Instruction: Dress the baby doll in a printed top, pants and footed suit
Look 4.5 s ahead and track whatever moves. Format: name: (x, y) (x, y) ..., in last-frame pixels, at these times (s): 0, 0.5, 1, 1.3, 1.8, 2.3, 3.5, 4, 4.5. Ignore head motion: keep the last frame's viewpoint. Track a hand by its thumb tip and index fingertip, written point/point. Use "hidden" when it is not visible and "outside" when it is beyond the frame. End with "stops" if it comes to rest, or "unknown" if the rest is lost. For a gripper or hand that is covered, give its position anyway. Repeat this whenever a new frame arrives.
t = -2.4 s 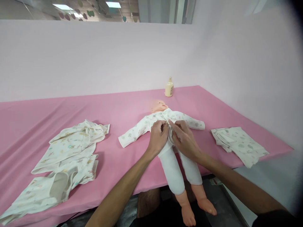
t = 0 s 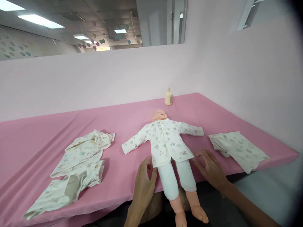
baby doll: (171, 153) (167, 149) (164, 143) (164, 143) (164, 143) (164, 143) (164, 143) (164, 143) hidden
white printed baby top: (167, 141) (164, 136) (162, 132) stops
white printed baby pants: (239, 149) (239, 149) (239, 149) (235, 144) (275, 173) outside outside outside (180, 203)
left hand: (153, 168)/(152, 159) (161, 155)/(158, 137) (146, 156)/(148, 146) (147, 167)/(143, 159) outside/(208, 205) (208, 220)/(198, 189) outside outside (172, 155)/(165, 143)
right hand: (195, 158)/(196, 157) (181, 151)/(178, 139) (185, 153)/(182, 146) (234, 156)/(237, 148) outside unknown

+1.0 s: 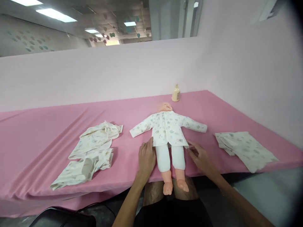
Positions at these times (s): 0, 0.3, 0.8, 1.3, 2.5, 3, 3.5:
white printed baby pants: (246, 149) (242, 144) (281, 173) outside outside outside (182, 188)
left hand: (151, 147)/(154, 139) (152, 157)/(149, 149) (216, 217)/(209, 195) (208, 206)/(200, 180) outside outside (179, 145)/(172, 135)
right hand: (189, 148)/(187, 142) (240, 156)/(244, 148) outside unknown

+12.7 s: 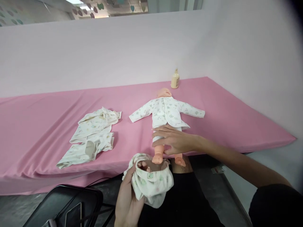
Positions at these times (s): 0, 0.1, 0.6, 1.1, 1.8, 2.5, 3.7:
white printed baby pants: (151, 182) (155, 182) (155, 168) (156, 164) (150, 161) (150, 163) (153, 161)
left hand: (140, 165)/(141, 160) (143, 164)/(146, 158) (145, 153)/(148, 145) (148, 149)/(152, 141) (151, 150)/(153, 143) (157, 152)/(154, 144) (160, 152)/(156, 144)
right hand: (163, 151)/(156, 150) (163, 150)/(156, 150) (161, 147)/(153, 147) (162, 152)/(159, 147) (152, 169)/(153, 158) (158, 169)/(155, 161) (163, 153)/(162, 152)

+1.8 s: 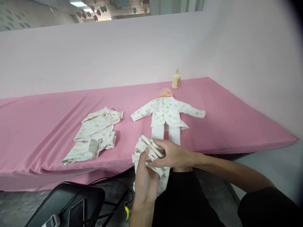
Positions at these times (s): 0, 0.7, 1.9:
left hand: (151, 147)/(153, 141) (156, 149)/(154, 142) (160, 149)/(156, 142)
right hand: (152, 166)/(153, 155) (158, 165)/(155, 159) (163, 151)/(162, 150)

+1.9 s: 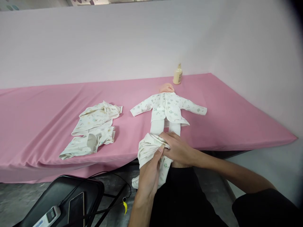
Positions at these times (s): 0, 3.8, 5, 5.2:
baby doll: (166, 116) (164, 100) (163, 101) (165, 100)
white printed baby top: (166, 107) (164, 91) (163, 93) (166, 91)
white printed baby pants: (152, 155) (161, 134) stops
left hand: (161, 146)/(157, 138) (160, 93)/(150, 92) (158, 97)/(149, 96) (157, 104)/(151, 95)
right hand: (164, 148)/(163, 146) (169, 90)/(168, 92) (172, 93)/(172, 98) (178, 110)/(180, 116)

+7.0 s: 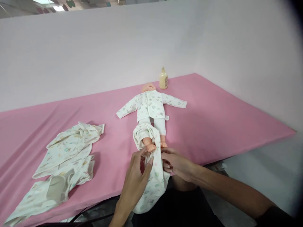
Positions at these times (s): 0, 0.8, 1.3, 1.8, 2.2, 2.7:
white printed baby pants: (154, 170) (155, 157) (157, 156) (164, 148) (161, 146) (162, 149)
left hand: (152, 160)/(148, 148) (141, 140)/(137, 137) (161, 116)/(158, 123) (153, 116)/(149, 118) (146, 147)/(141, 124) (134, 131)/(135, 122)
right hand: (157, 159)/(161, 161) (163, 125)/(169, 130) (162, 122)/(159, 122) (153, 110)/(151, 110) (155, 116)/(157, 116) (152, 109)/(155, 112)

